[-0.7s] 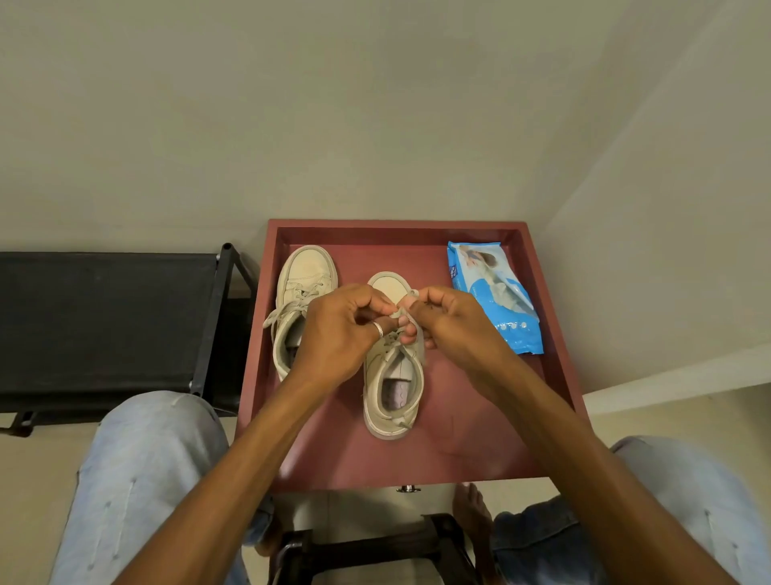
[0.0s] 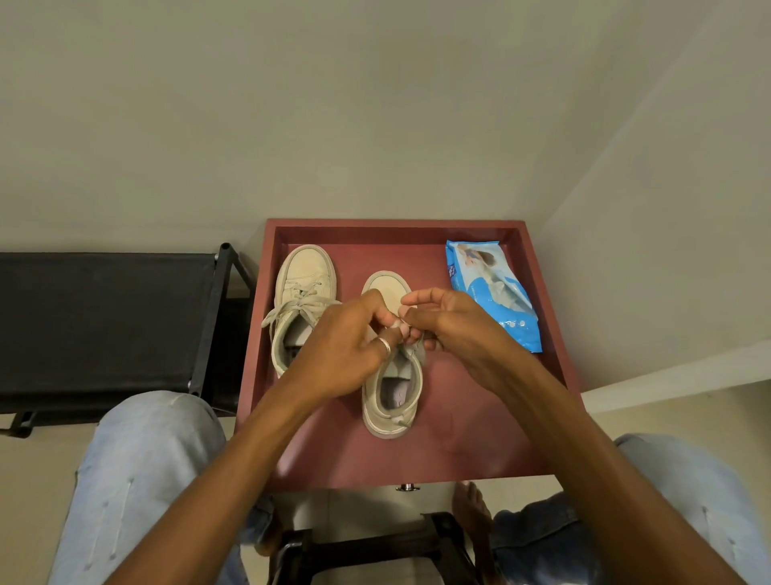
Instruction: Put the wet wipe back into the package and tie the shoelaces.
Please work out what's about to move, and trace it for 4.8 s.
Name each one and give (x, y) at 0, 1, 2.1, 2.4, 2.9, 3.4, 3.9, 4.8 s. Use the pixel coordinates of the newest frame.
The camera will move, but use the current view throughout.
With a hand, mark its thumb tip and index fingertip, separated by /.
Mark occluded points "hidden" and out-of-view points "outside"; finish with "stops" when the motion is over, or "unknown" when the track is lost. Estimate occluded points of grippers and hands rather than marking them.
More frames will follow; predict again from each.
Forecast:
left hand: (400, 330)/(391, 330) (393, 313)/(393, 313) (351, 337)/(347, 335) (342, 348)/(345, 344) (352, 336)/(347, 307) (352, 362)/(379, 332) (357, 351)/(367, 341) (323, 382)/(316, 373)
right hand: (401, 311)/(399, 304) (391, 320)/(386, 295) (445, 313)/(440, 321) (458, 317)/(469, 339) (451, 295)/(451, 304) (421, 345)/(398, 319) (420, 349)/(421, 355) (361, 405)/(386, 380)

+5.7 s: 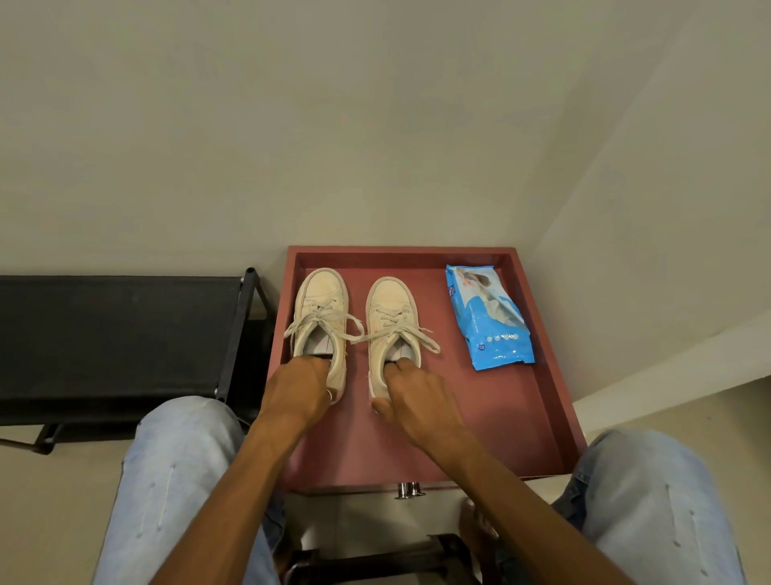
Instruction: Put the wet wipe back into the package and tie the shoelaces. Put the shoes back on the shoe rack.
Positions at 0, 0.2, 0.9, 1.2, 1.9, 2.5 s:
white lace-up sneaker: (320, 330) (320, 332) (213, 349) (138, 326) outside outside
white lace-up sneaker: (393, 341) (394, 343) (332, 350) (276, 321) outside outside
left hand: (325, 384)/(321, 373) (332, 386)/(326, 379) (226, 456)/(233, 482) (167, 439)/(159, 495) outside outside
right hand: (375, 396)/(388, 374) (379, 398)/(391, 388) (307, 445)/(313, 445) (276, 428)/(282, 439) outside outside

